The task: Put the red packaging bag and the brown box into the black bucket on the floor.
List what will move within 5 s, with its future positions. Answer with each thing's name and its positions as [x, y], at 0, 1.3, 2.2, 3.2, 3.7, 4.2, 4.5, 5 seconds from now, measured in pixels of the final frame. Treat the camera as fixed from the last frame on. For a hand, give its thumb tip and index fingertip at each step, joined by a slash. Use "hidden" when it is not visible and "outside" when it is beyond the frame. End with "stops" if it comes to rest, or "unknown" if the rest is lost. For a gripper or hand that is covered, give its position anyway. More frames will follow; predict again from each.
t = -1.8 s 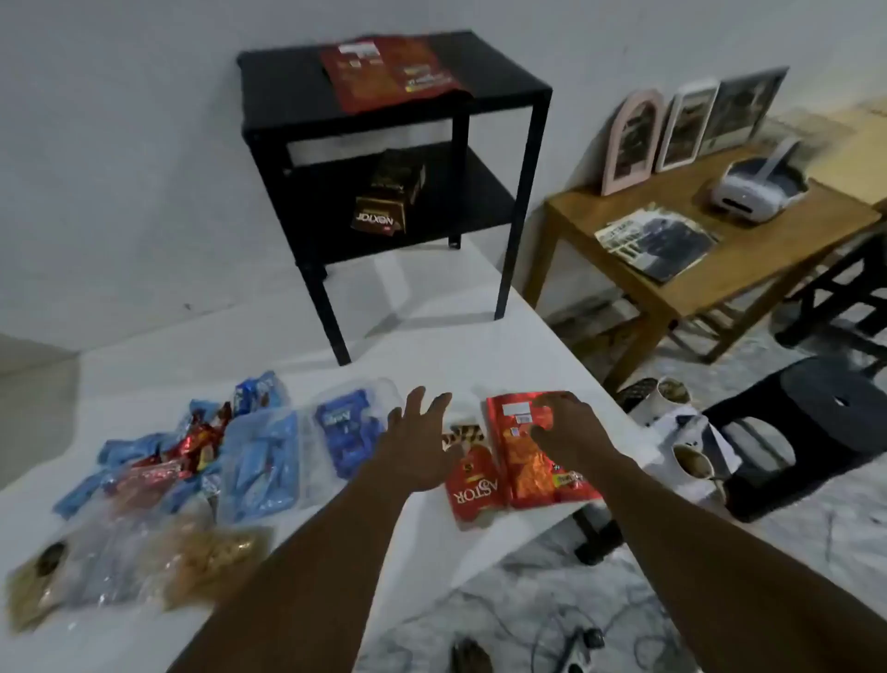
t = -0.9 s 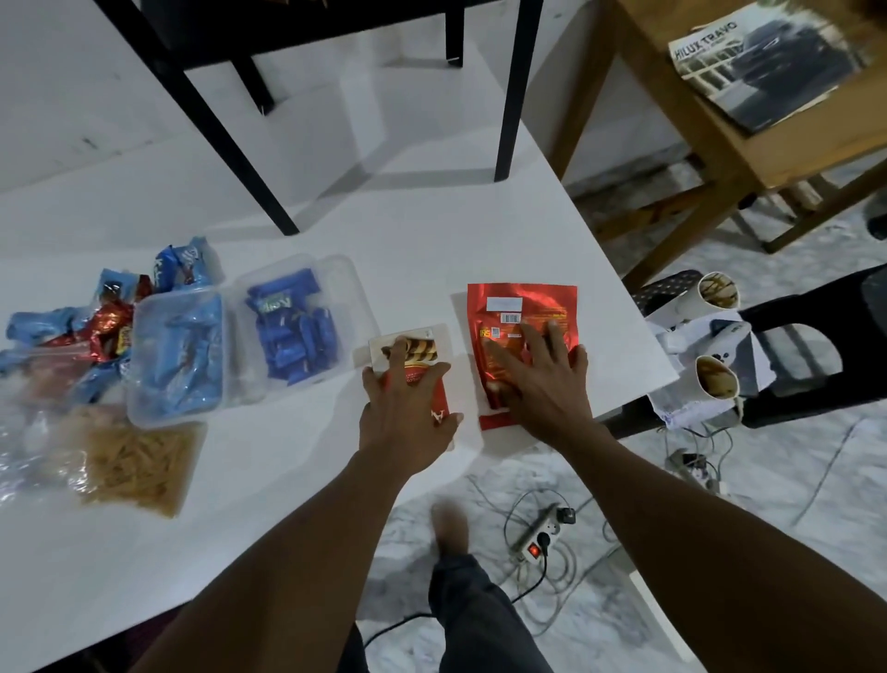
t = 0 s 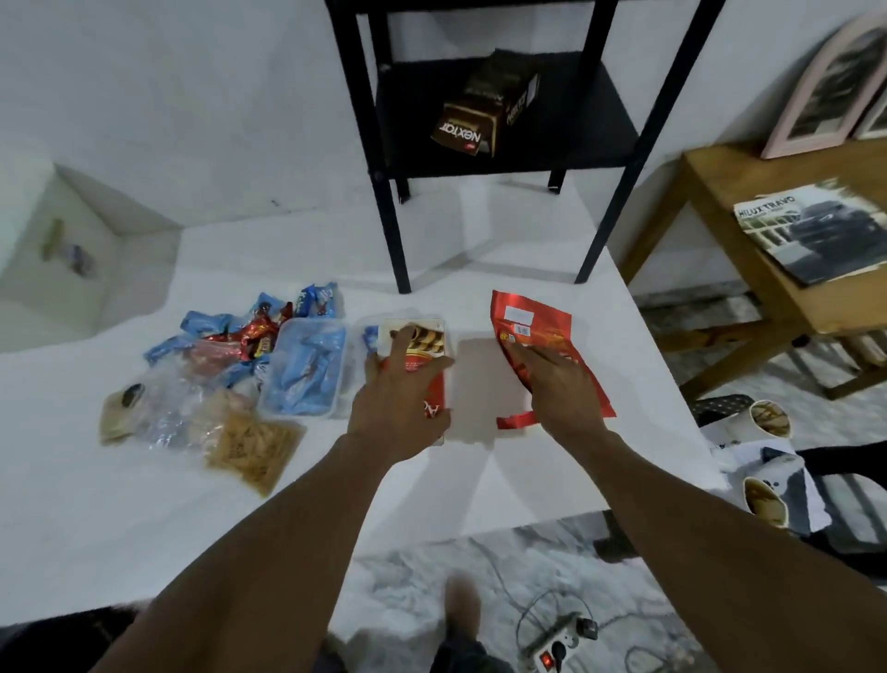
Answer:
red and white Astor wafer box: [419, 361] outside outside stops
red foil snack pouch: [545, 350] outside [113, 642] stops
brown Nextar box: [485, 105] [485, 105] [485, 105] [485, 105] [485, 105] [501, 88] [497, 89] [447, 94]
left hand: [448, 411]/[449, 357] outside outside outside [405, 112]/[410, 104] [516, 141]/[513, 92] [494, 128]/[514, 90] [451, 144]/[465, 117]
right hand: [519, 379]/[514, 338] outside outside outside outside outside outside outside

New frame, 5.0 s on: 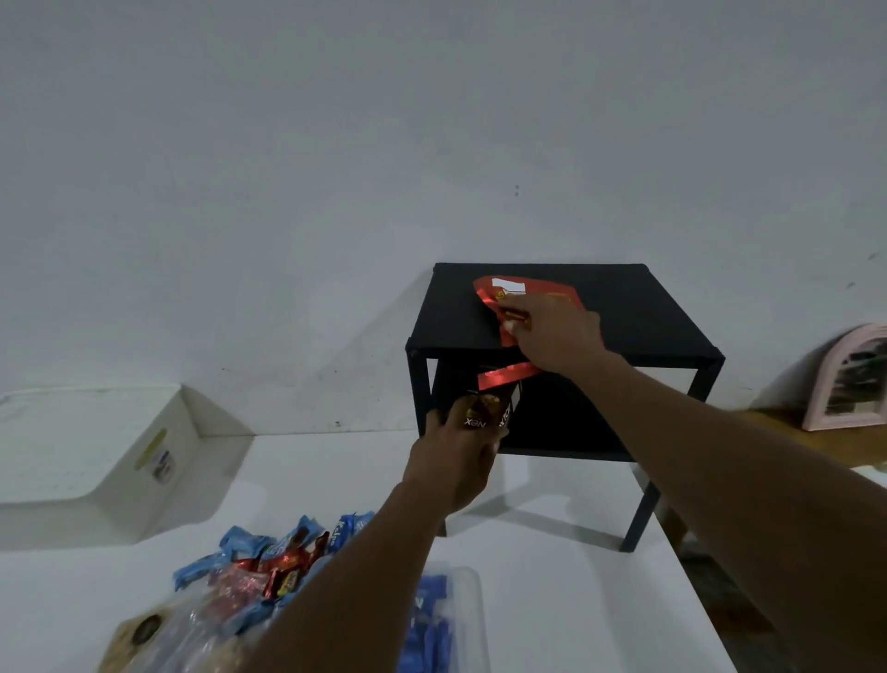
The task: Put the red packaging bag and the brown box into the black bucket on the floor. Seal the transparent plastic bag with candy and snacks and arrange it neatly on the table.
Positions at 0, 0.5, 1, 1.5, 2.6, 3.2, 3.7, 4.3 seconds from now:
red packaging bag: [524, 314] [403, 385] outside outside outside outside hidden hidden
brown Nextar box: [492, 407] [378, 466] outside outside outside outside hidden hidden
left hand: [493, 443]/[507, 420] [384, 522]/[407, 495] outside outside outside outside outside outside
right hand: [510, 320]/[500, 301] [425, 365]/[406, 339] outside outside outside outside outside [47, 469]/[78, 454]

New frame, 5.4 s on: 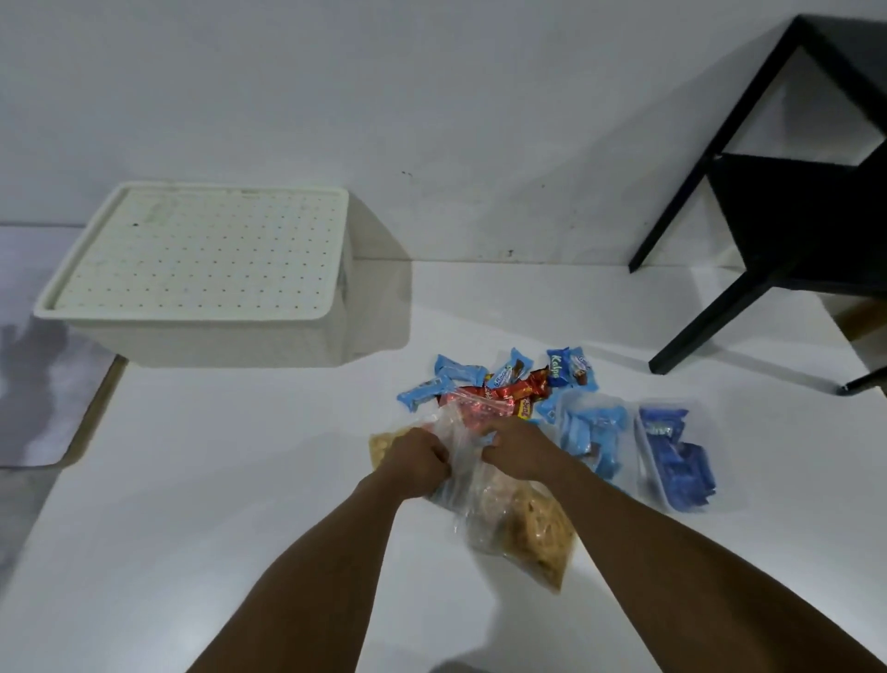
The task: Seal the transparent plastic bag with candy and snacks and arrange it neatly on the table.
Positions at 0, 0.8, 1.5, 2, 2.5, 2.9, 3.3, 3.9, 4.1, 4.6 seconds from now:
clear bag of pastel candy: [474, 472] [489, 357] [399, 243] [365, 229] [347, 219] [344, 211] [332, 215] [341, 223] [359, 240] [358, 264]
left hand: [442, 475]/[447, 472] [440, 320]/[426, 332] [361, 175]/[353, 182] [332, 151]/[325, 165] [325, 138]/[327, 149] [306, 132]/[302, 150] [290, 123]/[282, 147] [334, 146]/[335, 159] [346, 154]/[343, 174] [335, 171]/[328, 160]
right hand: [482, 453]/[475, 429] [487, 300]/[494, 311] [432, 159]/[435, 176] [405, 139]/[406, 167] [357, 133]/[357, 150] [336, 123]/[349, 148] [376, 128]/[375, 151] [373, 139]/[370, 159] [367, 141]/[368, 165] [380, 169]/[386, 171]

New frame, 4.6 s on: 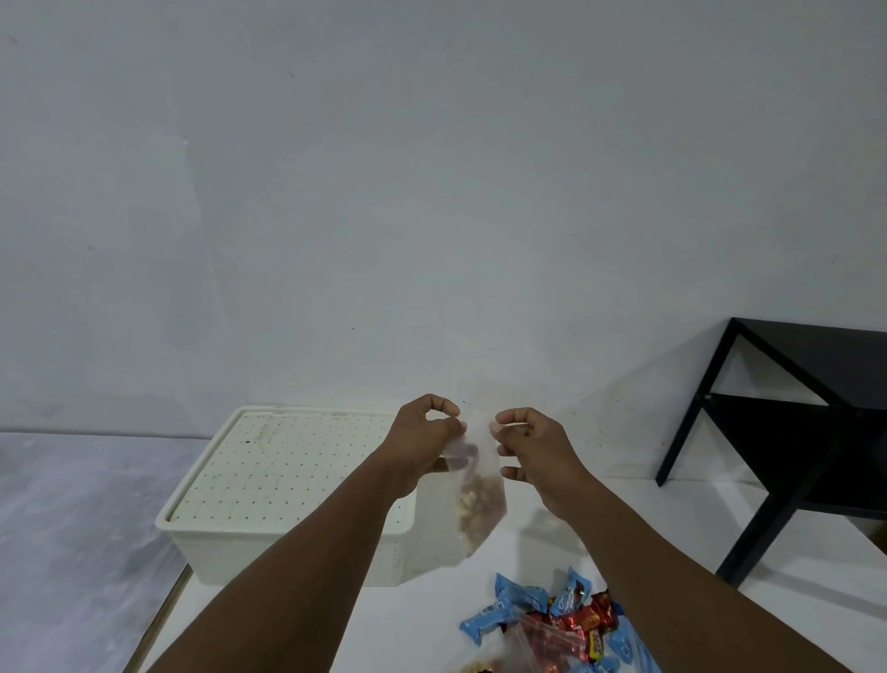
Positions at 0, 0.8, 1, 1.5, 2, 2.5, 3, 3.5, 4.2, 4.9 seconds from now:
clear bag of pastel candy: [478, 493] [474, 488] [486, 481] [499, 472] [497, 466] [501, 462] [556, 464] [594, 457] [584, 449] [577, 474]
left hand: [463, 425]/[460, 418] [469, 425]/[459, 427] [475, 426]/[461, 435] [484, 418]/[476, 424] [475, 411]/[470, 422] [480, 411]/[472, 414] [527, 431]/[537, 423] [568, 447]/[568, 430] [571, 462]/[558, 442] [554, 631]/[547, 609]
right hand: [493, 423]/[493, 423] [479, 419]/[475, 430] [499, 415]/[494, 434] [508, 406]/[505, 422] [500, 403]/[503, 416] [516, 405]/[516, 419] [585, 431]/[594, 407] [606, 452]/[596, 439] [596, 457]/[590, 444] [592, 620]/[585, 616]

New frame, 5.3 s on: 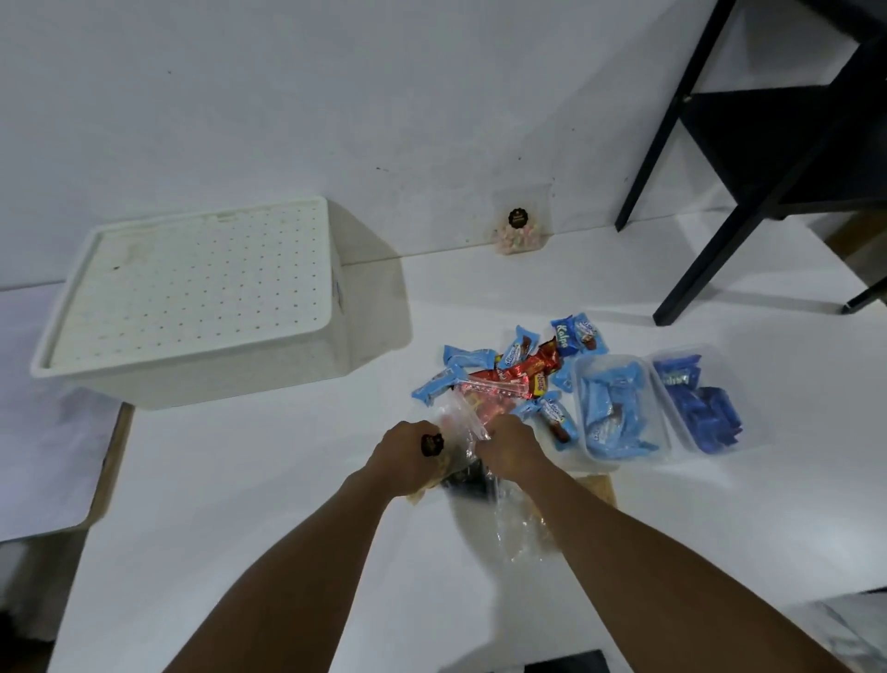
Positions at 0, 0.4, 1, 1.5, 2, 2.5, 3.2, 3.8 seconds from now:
clear bag of yellow snacks with black label: [435, 451] [430, 424] [434, 259] [417, 245] [407, 250] [400, 236] [393, 240] [414, 236]
left hand: [438, 458]/[437, 449] [418, 391]/[409, 366] [402, 199]/[395, 208] [367, 157]/[369, 171] [368, 155]/[364, 170] [374, 140]/[367, 161] [379, 147]/[370, 161] [375, 154]/[371, 168]
right hand: [480, 446]/[486, 448] [459, 408]/[448, 412] [459, 194]/[472, 201] [426, 152]/[442, 168] [395, 152]/[409, 168] [399, 130]/[412, 148] [404, 136]/[409, 153] [403, 131]/[416, 156]

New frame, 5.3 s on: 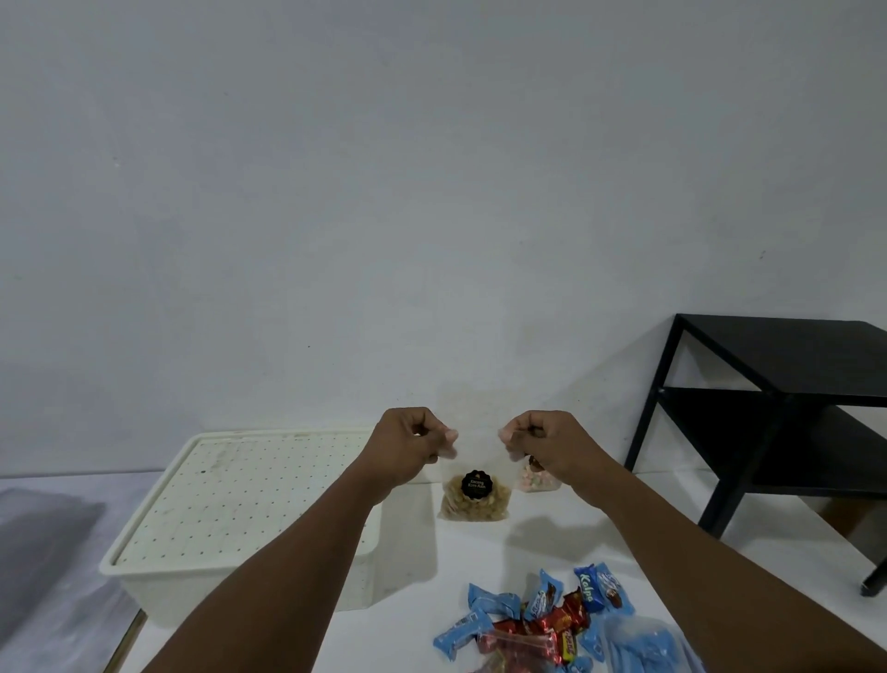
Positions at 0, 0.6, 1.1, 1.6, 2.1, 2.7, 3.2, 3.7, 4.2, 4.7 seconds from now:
clear bag of yellow snacks with black label: [475, 486] [483, 483] [510, 479] [514, 488] [505, 468] [503, 472] [503, 472] [503, 472] [503, 472] hidden
clear bag of dark snacks: hidden hidden hidden hidden hidden outside outside outside [521, 634] [504, 488]
left hand: [456, 433]/[446, 443] [447, 425]/[454, 421] [475, 444]/[467, 447] [497, 468]/[495, 461] [493, 460]/[487, 448] [518, 552]/[509, 540] outside/[502, 661] [506, 671]/[488, 666] [493, 573]/[485, 585] [473, 427]/[466, 430]
right hand: [504, 432]/[506, 442] [509, 426]/[508, 417] [551, 439]/[532, 439] [548, 463]/[530, 456] [533, 450]/[517, 443] [546, 536]/[535, 533] [550, 672]/[553, 662] outside/[551, 654] [537, 584]/[541, 582] [525, 427]/[530, 436]

